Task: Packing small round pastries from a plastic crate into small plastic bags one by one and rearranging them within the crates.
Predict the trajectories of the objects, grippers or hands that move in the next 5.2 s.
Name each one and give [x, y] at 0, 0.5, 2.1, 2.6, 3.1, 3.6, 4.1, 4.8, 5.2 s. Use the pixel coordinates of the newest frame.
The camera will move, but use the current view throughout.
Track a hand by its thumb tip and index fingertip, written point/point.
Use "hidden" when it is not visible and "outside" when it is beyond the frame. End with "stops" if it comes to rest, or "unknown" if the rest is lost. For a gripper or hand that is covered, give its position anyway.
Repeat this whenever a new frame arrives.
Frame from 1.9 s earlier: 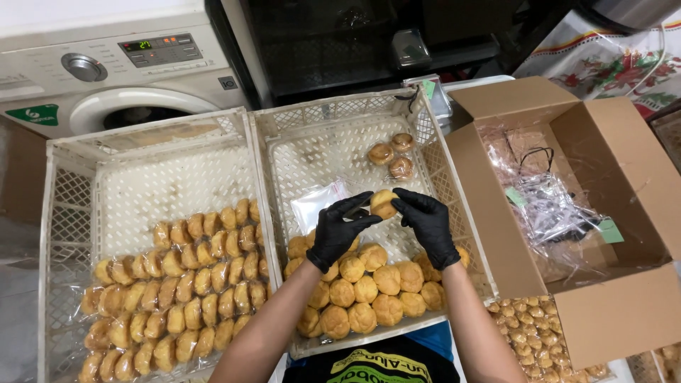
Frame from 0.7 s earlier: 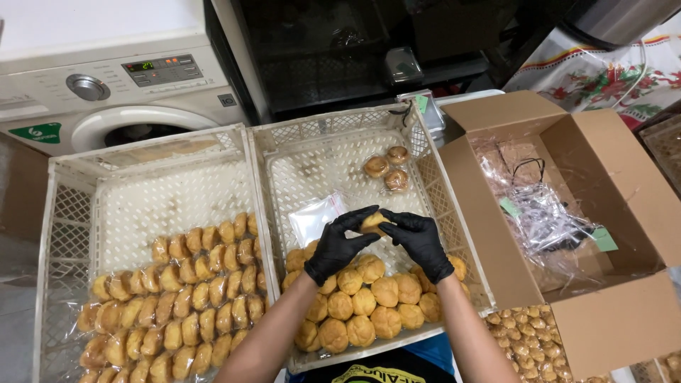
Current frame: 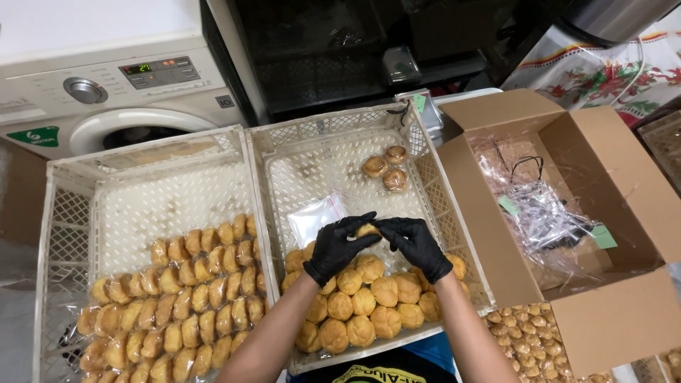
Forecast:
round golden pastry: [368, 232] [371, 233] [361, 236] [357, 230] [362, 231] [369, 241] [380, 161] stops
small clear plastic bag: [367, 236] [370, 238] [362, 234] [358, 228] [363, 228] [369, 239] [380, 161] stops
left hand: [379, 238]/[374, 215] [381, 240]/[376, 219] [360, 220]/[363, 203] [346, 208]/[359, 200] [355, 212]/[361, 203] [360, 225]/[361, 222] [331, 220]/[318, 195] [344, 211]/[309, 183] [337, 203]/[322, 192]
right hand: [379, 230]/[379, 243] [381, 231]/[380, 224] [546, 185]/[546, 181] [394, 216]/[390, 206] [373, 231]/[381, 216] [389, 229]/[382, 227] [384, 217]/[381, 213] [353, 229]/[354, 211] [353, 222]/[357, 216]

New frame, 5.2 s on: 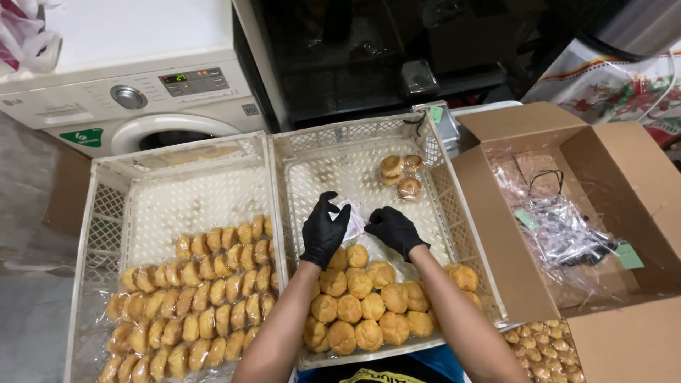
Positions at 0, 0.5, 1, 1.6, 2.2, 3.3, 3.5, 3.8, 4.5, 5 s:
round golden pastry: [380, 273] [380, 273] [380, 273] [380, 273] [376, 271] [383, 216] [381, 217] [374, 213] [366, 238] [369, 250]
small clear plastic bag: [353, 216] [358, 208] [358, 203] [360, 211] [357, 217] [367, 224] [368, 226] [364, 222] [368, 240] [370, 246]
left hand: [349, 207]/[335, 196] [358, 206]/[346, 205] [355, 205]/[354, 199] [354, 204]/[357, 197] [360, 209]/[359, 196] [375, 226]/[376, 210] [377, 225]/[375, 208] [378, 224]/[370, 203] [384, 233]/[380, 219] [379, 240]/[380, 219]
right hand: [365, 227]/[370, 221] [365, 221]/[367, 206] [367, 225]/[366, 189] [364, 233]/[364, 206] [374, 290]/[369, 263] [384, 208]/[394, 205] [385, 210]/[389, 203] [384, 218]/[387, 203] [381, 223]/[387, 250] [378, 228]/[382, 222]

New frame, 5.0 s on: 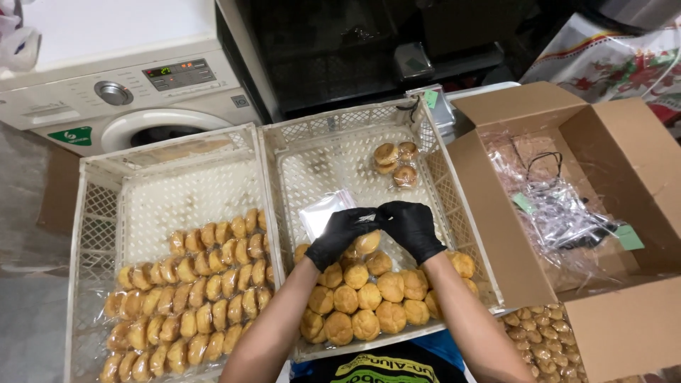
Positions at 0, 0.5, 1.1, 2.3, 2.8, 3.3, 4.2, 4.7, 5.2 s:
round golden pastry: [366, 242] [355, 224] [350, 217] [374, 177] stops
round golden pastry: [379, 263] [379, 263] [379, 263] [379, 263] [379, 267] [379, 230] [389, 191] [382, 196] [386, 197]
small clear plastic bag: [367, 238] [357, 222] [351, 216] [374, 177] stops
left hand: [376, 231]/[376, 210] [354, 207]/[356, 188] [341, 198]/[348, 184] [338, 222]/[324, 199] [330, 212]/[334, 199] [333, 209]/[336, 202] [345, 200]/[346, 192] [365, 211]/[365, 197] [363, 212]/[362, 202]
right hand: [376, 219]/[379, 213] [525, 172]/[525, 163] [404, 192]/[396, 188] [374, 212]/[376, 210] [379, 279]/[373, 253] [375, 243]/[372, 222] [387, 189]/[393, 173] [384, 188]/[392, 176] [386, 188]/[394, 179]

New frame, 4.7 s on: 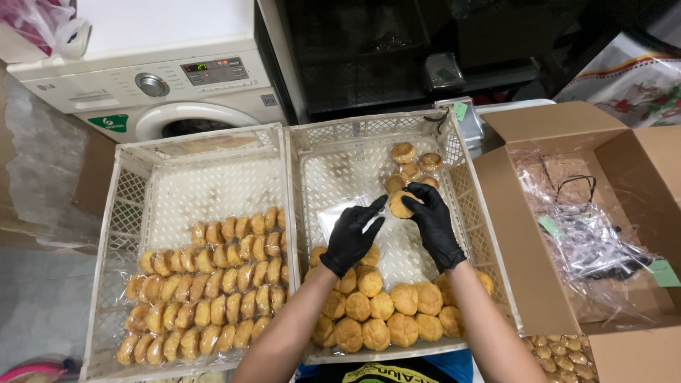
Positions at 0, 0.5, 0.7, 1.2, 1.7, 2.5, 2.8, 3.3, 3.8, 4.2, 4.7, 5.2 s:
round golden pastry: [402, 204] [406, 205] [402, 209] [390, 205] [383, 211] [374, 224] [370, 230] [379, 243] [375, 233] [368, 224] [375, 223] [386, 220]
small clear plastic bag: [372, 213] [374, 215] [380, 219] [374, 216] [374, 219] [373, 228] [372, 232] [380, 241] [377, 232] [370, 223] [376, 219] [386, 220]
left hand: [383, 217]/[385, 203] [381, 218]/[381, 207] [391, 223]/[390, 207] [389, 223]/[380, 199] [388, 223]/[381, 200] [390, 225]/[386, 205] [392, 227]/[387, 207] [386, 230]/[392, 212] [378, 219]/[385, 200] [361, 201]/[374, 190] [366, 202]/[377, 194] [372, 211]/[362, 185]
right hand: [405, 196]/[413, 184] [406, 195]/[415, 187] [403, 197]/[410, 196] [397, 208]/[404, 191] [390, 213]/[392, 200] [394, 217]/[388, 223] [392, 222]/[384, 233] [392, 222]/[397, 216] [568, 187]/[567, 187] [482, 175]/[469, 179] [390, 216]/[391, 200] [408, 209]/[406, 217]

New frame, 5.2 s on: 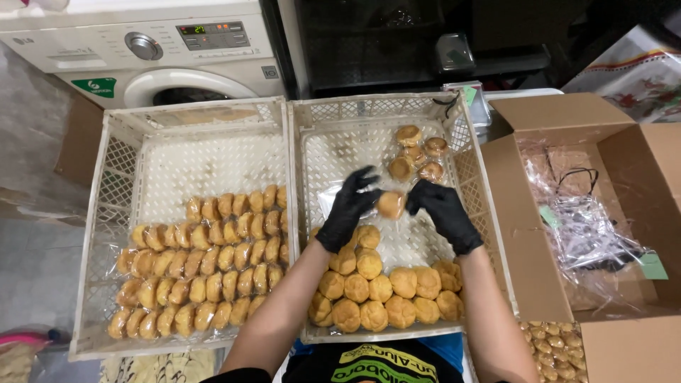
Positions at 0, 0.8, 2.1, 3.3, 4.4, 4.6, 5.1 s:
round golden pastry: [390, 204] [450, 171] stops
round golden pastry: [367, 236] [367, 236] [403, 192] [389, 197] [383, 217] [380, 224] [383, 232]
small clear plastic bag: [390, 204] [450, 171] stops
small clear plastic bag: hidden [374, 186] [369, 198] [375, 204] [382, 221] [381, 227] [382, 230]
left hand: [377, 194]/[367, 167] [376, 188]/[349, 154] [372, 193]/[375, 186] [393, 209]/[384, 185] [401, 226]/[395, 204] [401, 225]/[397, 206] [390, 221]/[394, 199]
right hand: [415, 194]/[411, 202] [384, 205]/[389, 185] [406, 190]/[412, 168] [394, 202]/[400, 183] [397, 221]/[397, 211] [399, 219]/[392, 220] [393, 210]/[398, 204]

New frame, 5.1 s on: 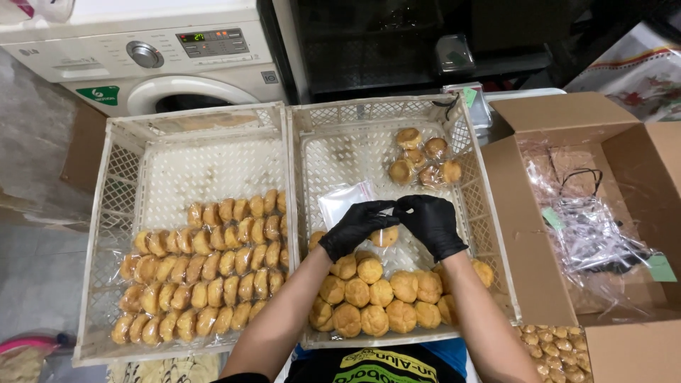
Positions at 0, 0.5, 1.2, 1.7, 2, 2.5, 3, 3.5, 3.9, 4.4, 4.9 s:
round golden pastry: [384, 234] [380, 220] [376, 212] [383, 221] [388, 215] [442, 148] stops
round golden pastry: hidden hidden [347, 243] [347, 243] [347, 243] [347, 243] [347, 243] [347, 243] [347, 243] [347, 243] [377, 200]
small clear plastic bag: [384, 232] [381, 219] [377, 210] [383, 218] [388, 215] [442, 148] stops
small clear plastic bag: hidden hidden hidden hidden hidden [357, 205] [369, 201] [369, 201] [371, 197] [367, 186] [352, 179]
left hand: [392, 223]/[395, 201] [382, 205]/[387, 185] [367, 191]/[377, 178] [381, 210]/[375, 214] [381, 210]/[368, 168] [341, 181]/[306, 165] [364, 195]/[362, 180] [372, 209]/[361, 168] [365, 194]/[363, 177] [365, 185]/[361, 174] [347, 177]/[345, 165]
right hand: [394, 212]/[399, 206] [569, 175]/[569, 176] [396, 212]/[405, 200] [407, 210]/[398, 211] [414, 204]/[409, 206] [369, 218]/[382, 212] [389, 208]/[393, 203] [384, 219]/[385, 211] [396, 191]/[393, 193] [343, 251]/[341, 222] [382, 214]/[384, 188]

